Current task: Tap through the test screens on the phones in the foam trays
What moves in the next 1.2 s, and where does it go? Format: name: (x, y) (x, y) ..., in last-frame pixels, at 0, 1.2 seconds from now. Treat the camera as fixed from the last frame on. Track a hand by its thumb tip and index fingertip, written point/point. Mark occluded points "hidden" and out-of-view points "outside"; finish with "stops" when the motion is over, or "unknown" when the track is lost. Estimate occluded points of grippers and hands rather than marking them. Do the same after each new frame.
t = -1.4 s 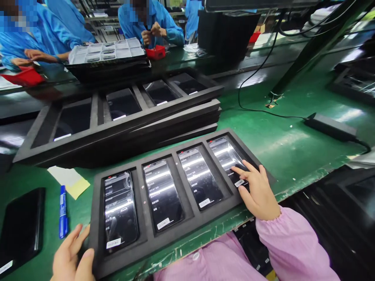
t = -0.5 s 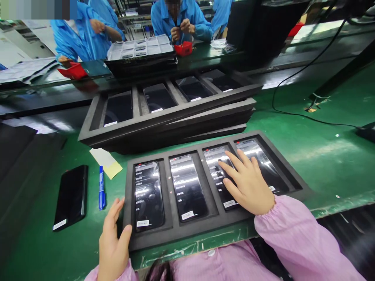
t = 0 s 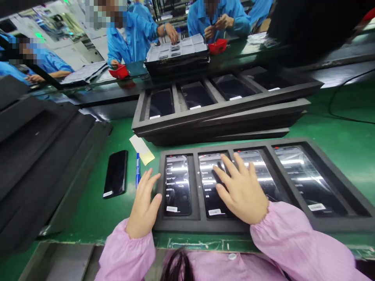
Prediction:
left hand: (158, 193)/(160, 176) (161, 178)/(155, 167)
right hand: (220, 181)/(215, 168) (303, 166)/(291, 158)

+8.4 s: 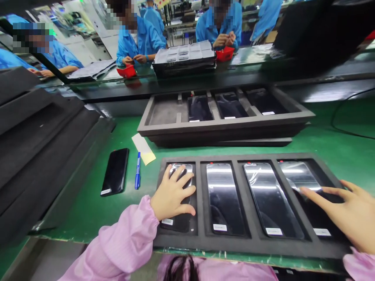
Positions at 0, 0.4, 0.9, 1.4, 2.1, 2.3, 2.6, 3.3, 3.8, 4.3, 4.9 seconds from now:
left hand: (197, 216)/(191, 190) (190, 205)/(192, 184) (235, 229)/(241, 189) (238, 218)/(231, 192) (187, 201)/(193, 178) (140, 213)/(146, 193) (136, 234)/(145, 222) (197, 221)/(206, 203) (171, 180)/(167, 160) (152, 220)/(146, 194) (154, 219)/(147, 197)

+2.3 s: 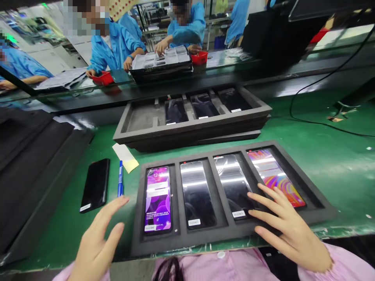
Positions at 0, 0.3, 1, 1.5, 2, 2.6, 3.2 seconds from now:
left hand: (120, 223)/(127, 202) (118, 246)/(129, 232) (180, 221)/(189, 202) (153, 185)/(149, 165) (135, 228)/(129, 203) (138, 227)/(131, 206) (138, 225)/(130, 203)
right hand: (256, 225)/(249, 213) (238, 202)/(235, 188) (291, 195)/(287, 164) (257, 202)/(245, 178) (282, 233)/(255, 205) (247, 235)/(233, 202) (295, 223)/(272, 199)

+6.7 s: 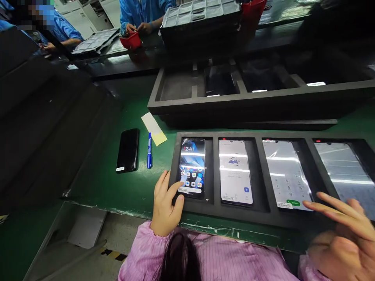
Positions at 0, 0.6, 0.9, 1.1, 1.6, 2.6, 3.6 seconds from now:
left hand: (178, 194)/(182, 184) (177, 193)/(178, 184) (177, 192)/(174, 178) (177, 192)/(173, 175) (190, 201)/(195, 185) (173, 184)/(163, 168) (173, 182)/(165, 168)
right hand: (329, 233)/(315, 202) (270, 211)/(258, 202) (263, 210)/(254, 196) (260, 208)/(250, 192) (270, 212)/(258, 197) (295, 208)/(279, 192) (294, 199)/(280, 185)

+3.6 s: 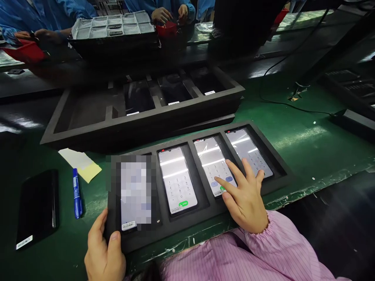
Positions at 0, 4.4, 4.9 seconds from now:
right hand: (223, 189)/(214, 179) (266, 175)/(249, 172) (266, 176)/(249, 173)

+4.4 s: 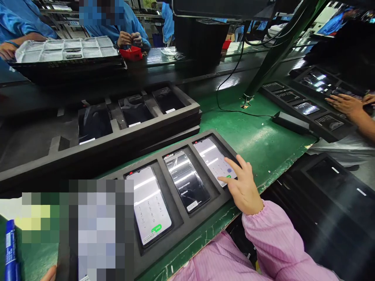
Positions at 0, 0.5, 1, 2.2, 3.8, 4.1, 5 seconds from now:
right hand: (231, 180)/(219, 179) (231, 181)/(219, 180) (217, 205)/(206, 199) (225, 180)/(222, 178) (208, 164)/(208, 163) (189, 179)/(187, 178) (160, 240)/(151, 227)

